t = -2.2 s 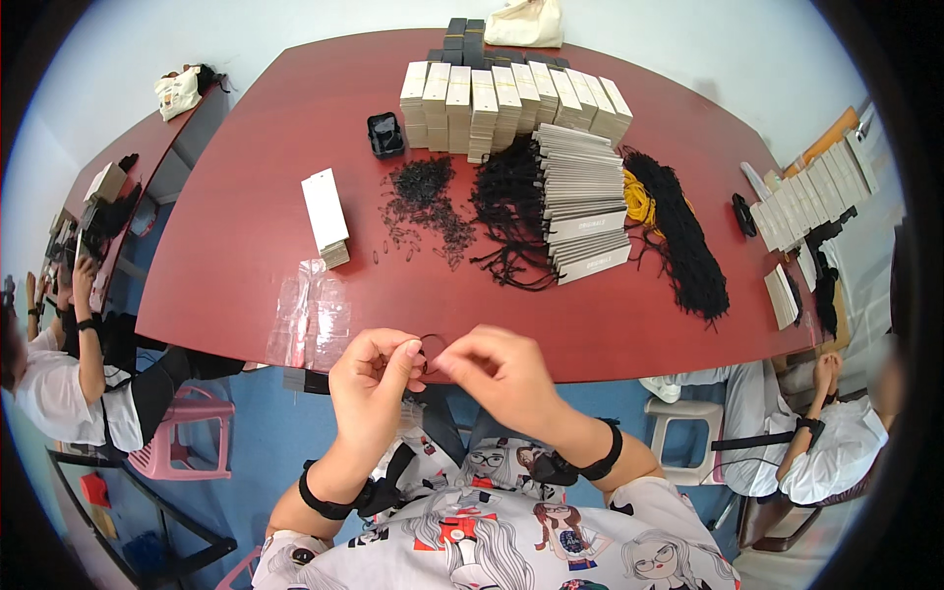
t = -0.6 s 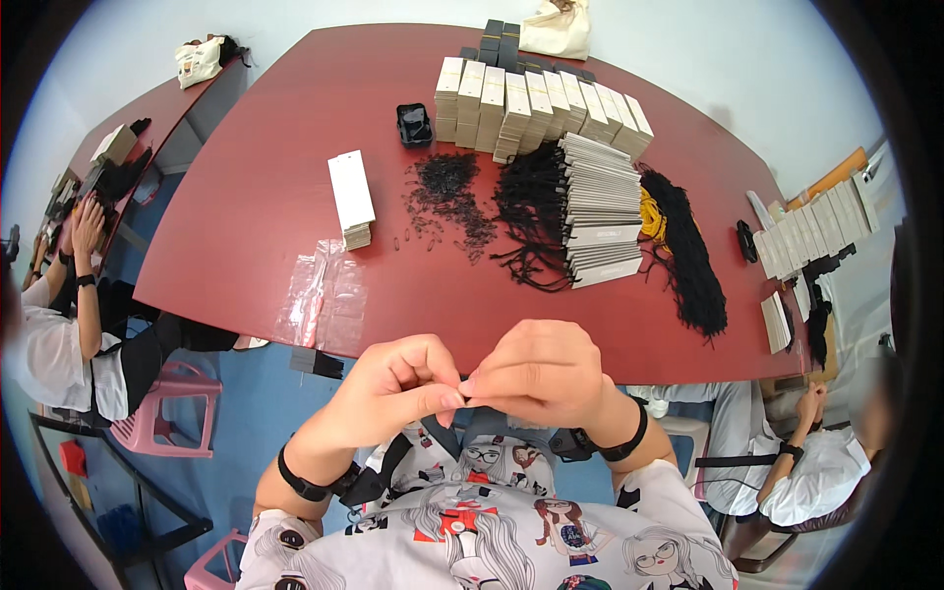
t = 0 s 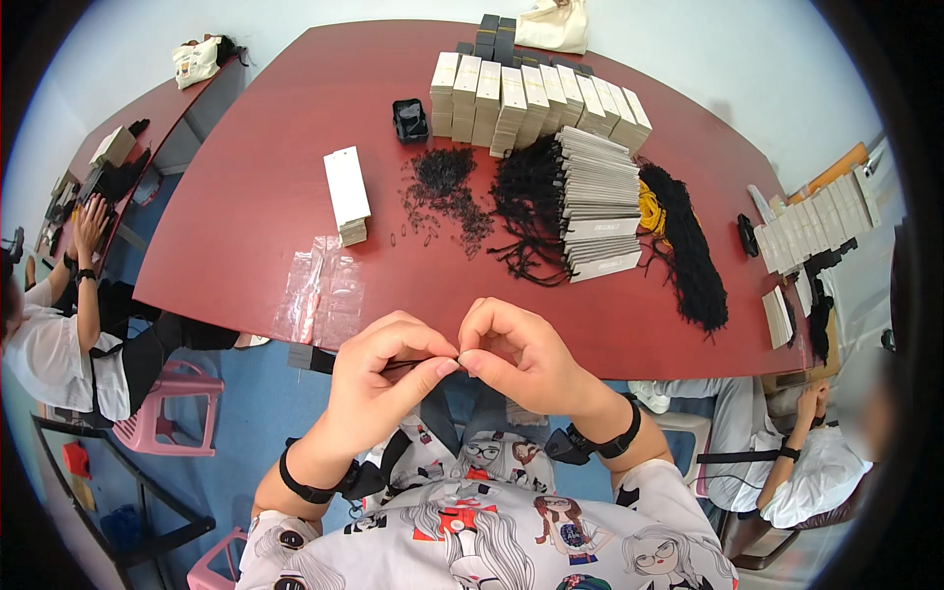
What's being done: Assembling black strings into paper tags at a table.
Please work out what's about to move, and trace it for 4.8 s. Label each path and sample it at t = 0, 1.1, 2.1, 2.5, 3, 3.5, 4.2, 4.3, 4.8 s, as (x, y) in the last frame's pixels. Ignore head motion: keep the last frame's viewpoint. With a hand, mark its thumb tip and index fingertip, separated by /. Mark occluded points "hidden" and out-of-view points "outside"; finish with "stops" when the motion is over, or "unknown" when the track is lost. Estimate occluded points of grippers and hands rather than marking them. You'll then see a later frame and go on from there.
black string: (417, 361) (422, 364) (415, 375) (410, 392) (369, 390) (314, 416) (265, 437) (265, 457) hidden
white paper tag: (347, 184) (347, 184) (347, 184) (347, 184) (347, 184) (347, 184) (325, 179) (325, 290) (347, 368)
left hand: (449, 364)/(448, 350) (443, 366)/(444, 358) (433, 383)/(431, 369) (411, 399)/(411, 387) (376, 397)/(372, 379) (242, 459)/(245, 458) (235, 429)/(241, 420) (245, 426)/(254, 417) (309, 410)/(287, 412)
right hand: (466, 361)/(469, 354) (463, 368)/(473, 354) (453, 383)/(459, 367) (441, 395)/(438, 391) (407, 380)/(409, 385) (343, 331)/(355, 329) (342, 206)/(359, 198) (347, 308)/(353, 297) (366, 382)/(370, 374)

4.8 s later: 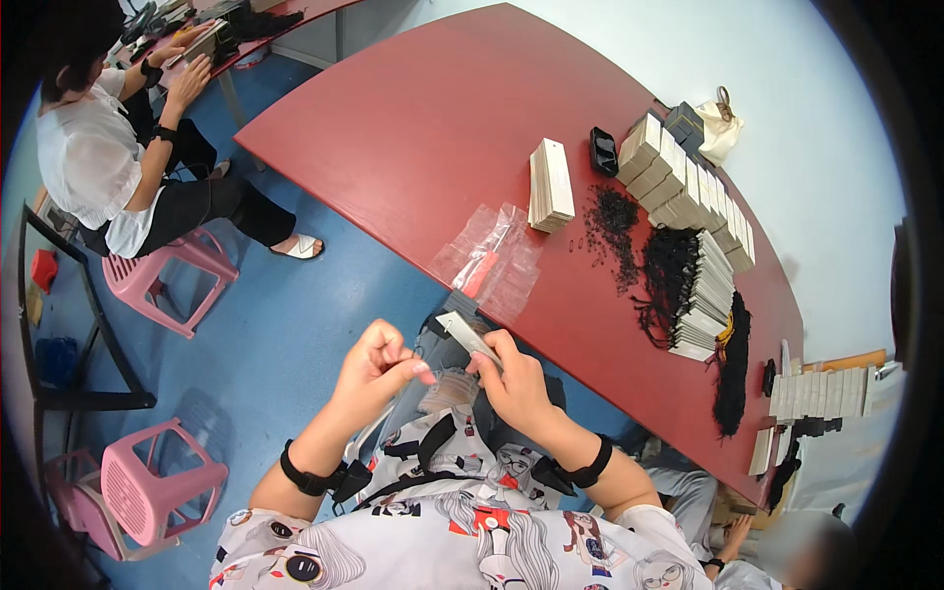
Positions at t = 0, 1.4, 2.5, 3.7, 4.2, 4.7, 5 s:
black string: hidden (434, 337) (547, 373) (658, 360) (665, 361) (611, 307) (618, 331)
white paper tag: (468, 336) (454, 338) (540, 381) (626, 370) (622, 373) (620, 390) (638, 382)
left hand: (422, 362)/(394, 353) (431, 342)/(437, 330) (534, 386)/(540, 373) (620, 364)/(657, 305) (632, 392)/(648, 357) (632, 365)/(632, 353) (635, 335)/(641, 345)
right hand: (479, 357)/(483, 351) (463, 355)/(471, 344) (574, 373)/(563, 373) (650, 375)/(668, 336) (704, 359)/(711, 345) (659, 413)/(687, 351) (644, 405)/(651, 385)

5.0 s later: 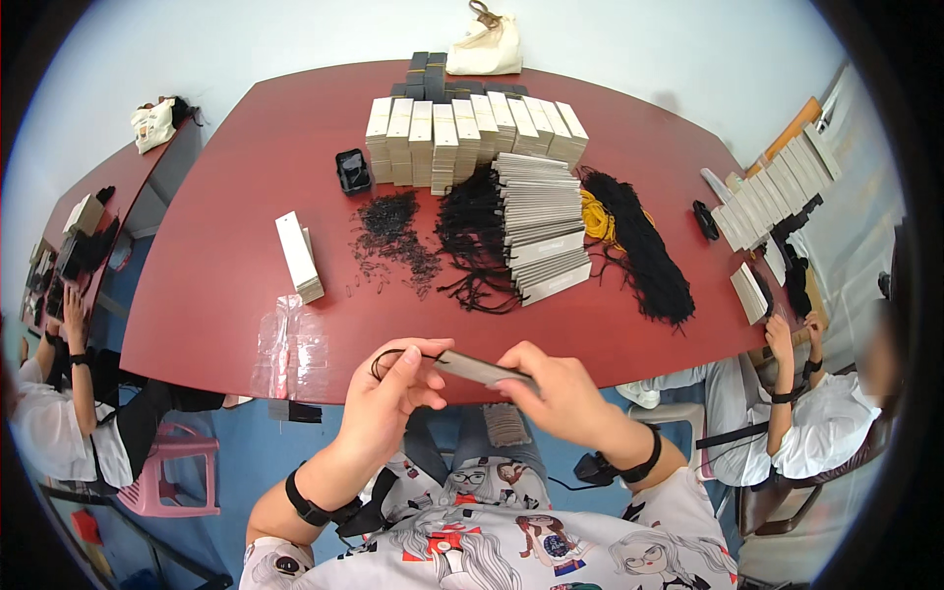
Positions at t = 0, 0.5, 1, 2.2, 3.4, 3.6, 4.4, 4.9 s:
black string: (391, 357) (512, 302) hidden hidden hidden hidden hidden hidden
white paper tag: (482, 372) (557, 293) stops
black string: hidden hidden hidden (665, 191) (516, 326) (516, 327) (435, 344) (434, 340)
left hand: (411, 349)/(435, 348) (484, 311)/(497, 302) (349, 279)/(341, 267) (364, 373)/(363, 369) (367, 417)/(381, 415) (372, 415)/(384, 411) (347, 422)/(351, 415) (357, 413)/(364, 403)
right hand: (504, 390)/(503, 364) (580, 295)/(583, 283) (602, 265)/(610, 251) (680, 170)/(681, 173) (619, 345)/(617, 333) (601, 368)/(598, 359) (448, 347)/(448, 339) (442, 343)/(442, 335)

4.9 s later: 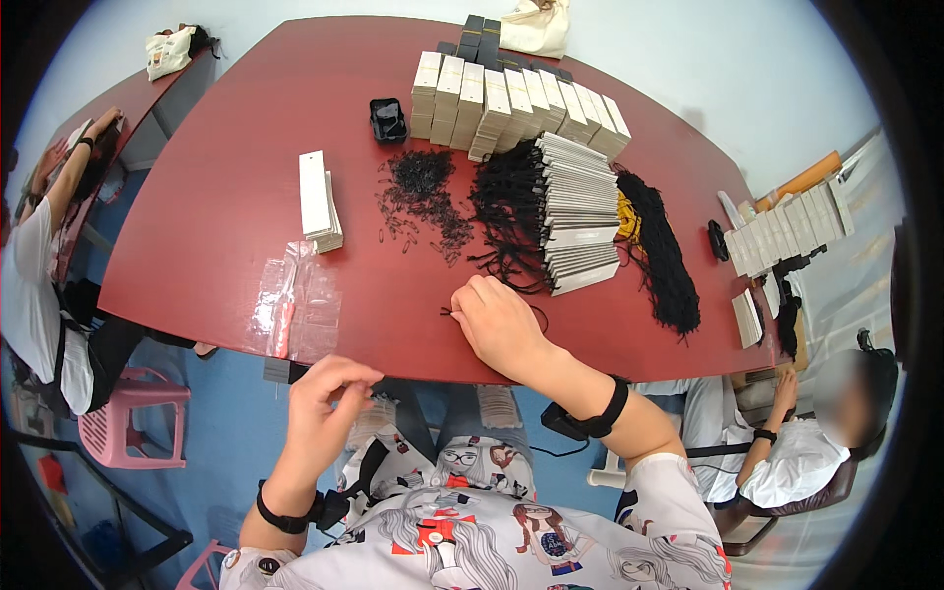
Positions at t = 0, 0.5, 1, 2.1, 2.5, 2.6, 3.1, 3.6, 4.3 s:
black string: (447, 311) (457, 358) (449, 365) (445, 349) (444, 353) (445, 355) (444, 392) (430, 374) (408, 339)
left hand: (364, 382)/(373, 372) (454, 372)/(463, 345) (448, 372)/(455, 364) (435, 361)/(430, 354) (438, 370)/(435, 360) (439, 375)/(436, 364) (442, 398)/(450, 378) (424, 371)/(426, 368) (412, 349)/(410, 345)
right hand: (460, 315)/(463, 306) (484, 364)/(494, 357) (467, 383)/(464, 364) (466, 367)/(473, 367) (463, 364)/(465, 364) (464, 367)/(464, 361) (464, 395)/(457, 387) (450, 384)/(451, 372) (435, 357)/(410, 357)

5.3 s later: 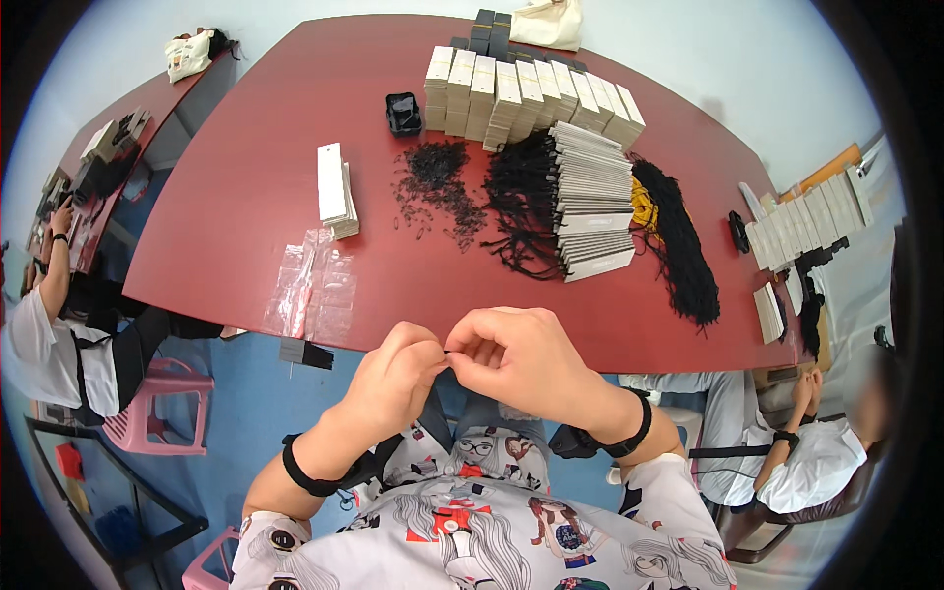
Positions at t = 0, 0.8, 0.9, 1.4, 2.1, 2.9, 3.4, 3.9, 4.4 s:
black string: (447, 353) (444, 363) (449, 355) (424, 357) (429, 347) (425, 360) (425, 355) (441, 366) (362, 374)
left hand: (441, 362)/(441, 352) (443, 364)/(433, 360) (439, 360)/(435, 356) (433, 358)/(433, 350) (436, 349)/(434, 340) (430, 367)/(425, 352) (424, 361)/(424, 350) (425, 374)/(435, 357) (288, 440)/(295, 436)
right hand: (461, 360)/(460, 347) (458, 368)/(462, 358) (460, 361)/(464, 350) (460, 356)/(458, 354) (454, 358)/(466, 342) (459, 354)/(456, 349) (462, 348)/(455, 346) (464, 352)/(468, 370) (427, 309)/(444, 336)

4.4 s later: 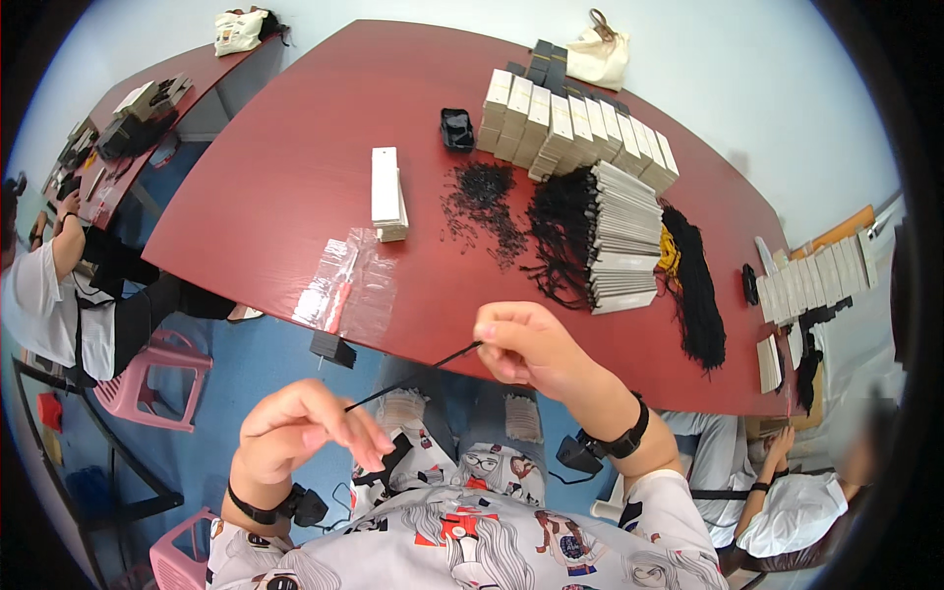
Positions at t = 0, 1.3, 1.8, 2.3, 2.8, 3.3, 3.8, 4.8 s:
black string: (416, 375) (293, 398) (328, 389) (336, 366) (340, 362) (337, 364) (338, 364) (335, 373)
white paper tag: (385, 184) (389, 328) (366, 363) (363, 363) (364, 363) (360, 362) (360, 362) (350, 404)
left hand: (329, 431)/(343, 428) (296, 406)/(279, 389) (332, 398)/(311, 396) (333, 370)/(321, 364) (337, 370)/(333, 354) (338, 371)/(333, 359) (339, 372)/(335, 357) (330, 398)/(335, 384)
right hand: (483, 322)/(494, 349) (407, 346)/(413, 341) (387, 377)/(393, 371) (385, 378)/(392, 372) (382, 377)/(387, 365) (376, 379)/(382, 367) (374, 378)/(382, 367) (364, 424)/(364, 401)

